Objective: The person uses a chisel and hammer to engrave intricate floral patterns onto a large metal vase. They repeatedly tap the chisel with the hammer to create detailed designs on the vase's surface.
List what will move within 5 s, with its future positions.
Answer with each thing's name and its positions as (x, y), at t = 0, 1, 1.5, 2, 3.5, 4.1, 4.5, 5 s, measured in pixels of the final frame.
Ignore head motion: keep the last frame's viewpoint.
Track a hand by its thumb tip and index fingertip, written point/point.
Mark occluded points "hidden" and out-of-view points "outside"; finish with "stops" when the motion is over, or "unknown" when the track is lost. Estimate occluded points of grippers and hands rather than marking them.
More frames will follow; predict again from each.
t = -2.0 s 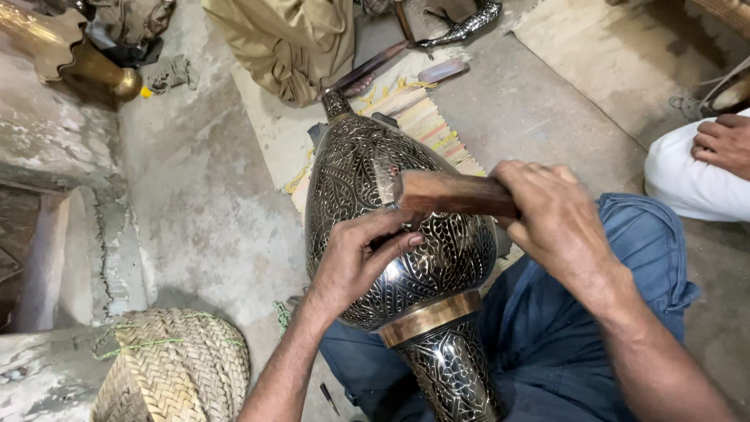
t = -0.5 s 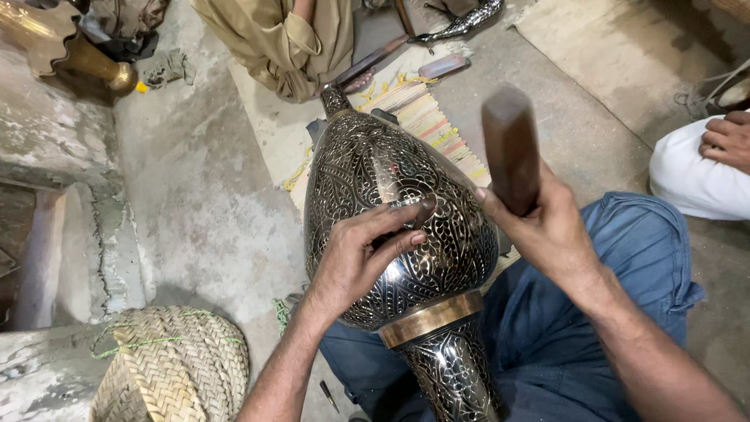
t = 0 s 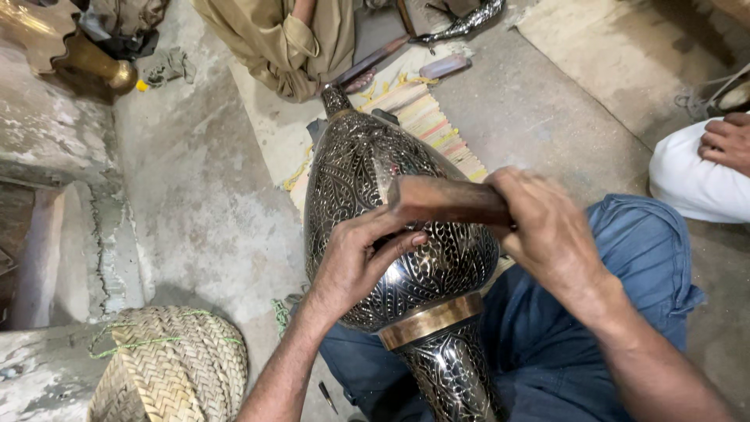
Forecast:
wooden mallet stick: (480, 203) (477, 196) (517, 145) (522, 140) (505, 153) (489, 182) (487, 198) (494, 201)
small metal chisel: (416, 227) (412, 208) (408, 209) (414, 207) (418, 204) (421, 211) (419, 224) (425, 226)
left hand: (420, 244)/(424, 217) (412, 234)/(411, 208) (411, 232)/(408, 203) (415, 231)/(414, 201) (418, 231)/(420, 200) (420, 235)/(420, 206) (421, 241)/(420, 210) (417, 250)/(423, 222)
right hand: (488, 211)/(493, 183) (494, 209)/(484, 175) (492, 191)/(502, 171) (492, 191)/(504, 168) (482, 196)/(495, 168) (492, 198)/(498, 174) (499, 210)/(505, 189) (505, 215)/(514, 194)

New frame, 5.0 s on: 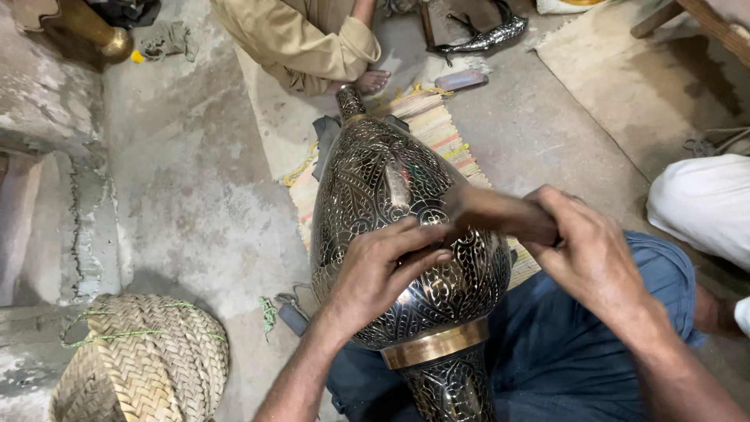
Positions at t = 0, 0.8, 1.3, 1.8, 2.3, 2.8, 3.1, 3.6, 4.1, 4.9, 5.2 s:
wooden mallet stick: (516, 218) (469, 150) (470, 162) (466, 156) (472, 161) (503, 81) (473, 116) (462, 171) (468, 169) (472, 151) (475, 180)
small metal chisel: (448, 238) (402, 222) (402, 223) (400, 218) (403, 220) (401, 216) (402, 214) (404, 215) (407, 214) (410, 211) (410, 223)
left hand: (438, 262)/(444, 234) (420, 238)/(402, 217) (414, 239)/(400, 220) (413, 238)/(400, 214) (415, 237)/(404, 221) (414, 237)/(401, 212) (415, 239)/(401, 214) (416, 237)/(402, 215) (418, 236)/(406, 215) (422, 235)/(410, 216) (420, 239)/(414, 215)
right hand: (525, 233)/(538, 213) (476, 166)/(463, 127) (490, 176)/(470, 138) (487, 166)/(480, 139) (487, 174)/(475, 144) (473, 143)/(477, 92) (483, 164)/(475, 141) (480, 179)/(483, 157) (482, 178)/(477, 157) (491, 189)/(491, 163) (497, 186)/(487, 167)

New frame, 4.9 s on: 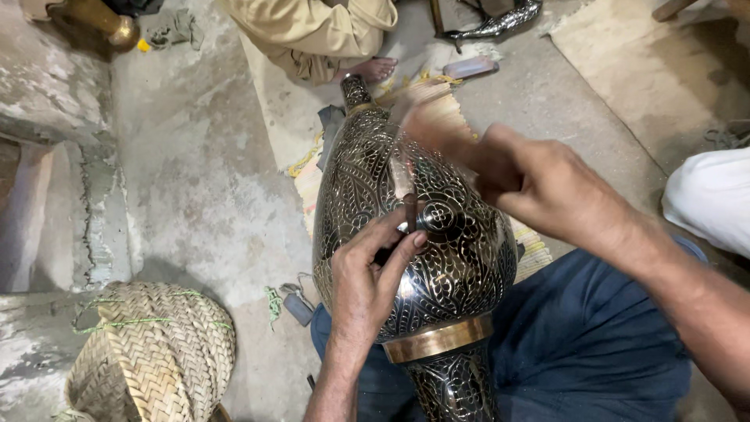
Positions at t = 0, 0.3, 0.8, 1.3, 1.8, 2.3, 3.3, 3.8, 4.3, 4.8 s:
wooden mallet stick: (475, 152) (478, 183) (482, 183) (489, 162) (483, 197) (485, 186) (436, 129) (433, 119) (465, 139) (437, 118)
small metal chisel: (410, 215) (410, 227) (413, 221) (413, 220) (414, 233) (398, 218) (385, 211) stops
left hand: (422, 239)/(410, 220) (420, 244)/(414, 218) (420, 245)/(416, 217) (421, 247)/(413, 217) (422, 250)/(416, 221) (415, 236)/(406, 210) (406, 224)/(391, 218) (408, 225)/(389, 215) stops
right hand: (493, 191)/(494, 165) (500, 189)/(490, 170) (497, 189)/(487, 151) (498, 199)/(495, 183) (504, 203)/(501, 180) (503, 202)/(501, 176) (466, 152)/(456, 128) (472, 143)/(464, 111) (478, 139)/(469, 116) (470, 144)/(467, 113)

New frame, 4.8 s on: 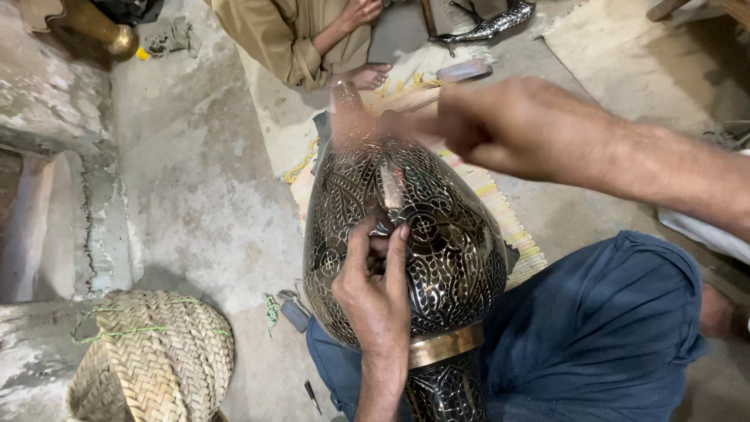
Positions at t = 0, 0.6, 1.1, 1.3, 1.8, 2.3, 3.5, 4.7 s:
wooden mallet stick: (428, 127) (439, 136) (472, 170) (481, 186) (500, 156) (488, 188) (494, 191) (525, 149)
small metal chisel: (381, 219) (382, 222) (388, 227) (409, 219) (417, 211) stops
left hand: (398, 236)/(383, 221) (403, 238)/(381, 214) (409, 239)/(391, 214) (418, 237)/(408, 213) (422, 236)/(416, 207) (425, 237)/(416, 207) (425, 241)/(420, 207) (421, 242)/(417, 211)
right hand: (461, 153)/(458, 121) (467, 164)/(456, 136) (495, 175)/(490, 145) (490, 199)/(486, 175) (500, 177)/(509, 165) (503, 199)/(502, 177) (504, 206)/(507, 176) (493, 189)/(509, 177)

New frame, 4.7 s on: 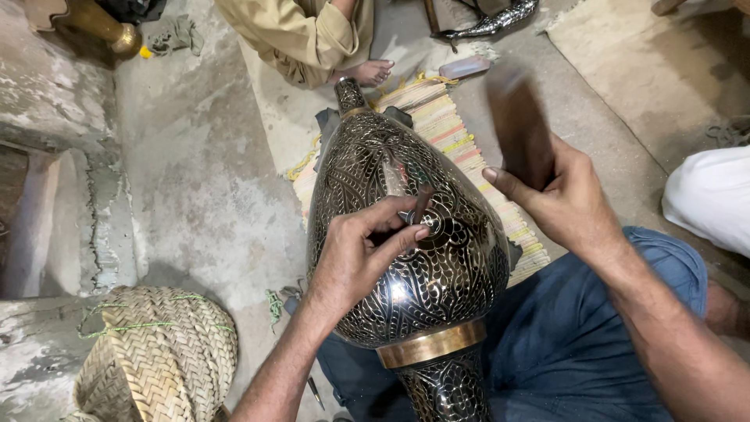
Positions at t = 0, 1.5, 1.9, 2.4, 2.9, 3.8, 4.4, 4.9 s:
wooden mallet stick: (525, 141) (490, 188) (511, 136) (504, 135) (500, 134) (486, 162) (482, 181) (512, 141)
right hand: (493, 182)/(509, 170) (510, 201)/(500, 168) (497, 183)/(497, 152) (489, 185)/(492, 159) (497, 187)/(494, 155) (494, 186)/(489, 162) (490, 193)/(483, 156) (503, 172)/(510, 160)

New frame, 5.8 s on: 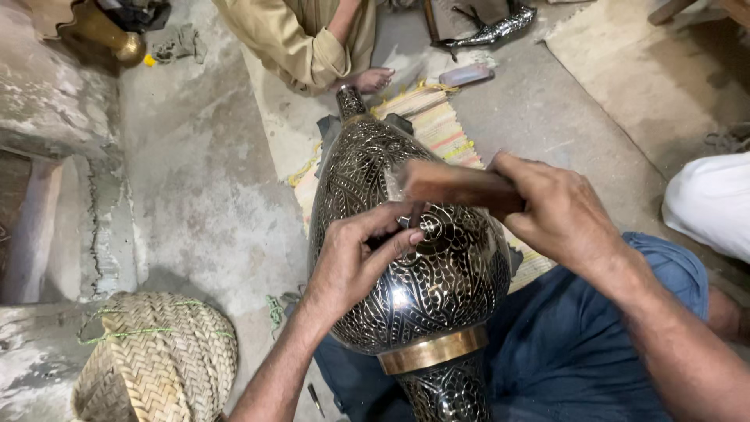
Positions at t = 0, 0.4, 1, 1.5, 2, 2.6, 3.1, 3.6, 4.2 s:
wooden mallet stick: (486, 190) (485, 190) (488, 191) (488, 201) (489, 194) (445, 139) (413, 139) (416, 136) (388, 118)
small metal chisel: (415, 216) (415, 217) (416, 215) (415, 221) (414, 219) (366, 205) stops
left hand: (419, 234)/(413, 202) (418, 238)/(417, 205) (416, 244)/(415, 210) (414, 244)/(418, 210) (410, 246)/(412, 218) (383, 223)/(368, 208) stops
right hand: (496, 201)/(497, 169) (502, 203)/(496, 175) (495, 206)/(500, 175) (499, 215)/(502, 187) (501, 213)/(513, 193) (453, 152)/(446, 130) (413, 147)/(411, 125) (423, 133)/(416, 118) (413, 143)/(402, 115)

